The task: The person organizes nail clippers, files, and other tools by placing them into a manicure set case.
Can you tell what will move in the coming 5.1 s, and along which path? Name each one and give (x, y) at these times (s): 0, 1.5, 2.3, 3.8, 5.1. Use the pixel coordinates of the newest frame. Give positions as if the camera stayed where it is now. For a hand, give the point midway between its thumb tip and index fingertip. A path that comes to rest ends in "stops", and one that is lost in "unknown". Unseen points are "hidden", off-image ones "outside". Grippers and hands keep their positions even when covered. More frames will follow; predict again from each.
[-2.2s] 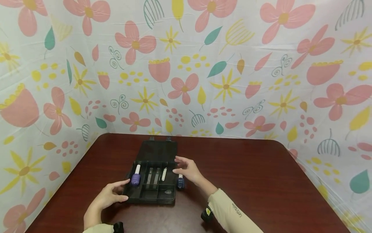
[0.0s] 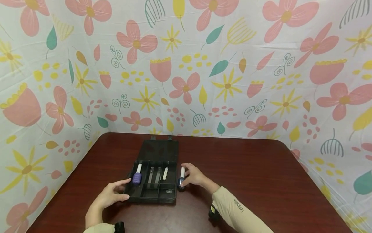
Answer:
blue nail polish bottle with white cap: (182, 180) (182, 168) (163, 163) (138, 184) (139, 187)
right hand: (187, 175) (188, 159) (171, 155) (146, 175) (148, 176)

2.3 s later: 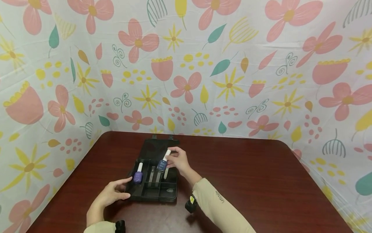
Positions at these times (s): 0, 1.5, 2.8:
blue nail polish bottle with white cap: (164, 162) (139, 183) (140, 186)
right hand: (172, 154) (147, 173) (149, 175)

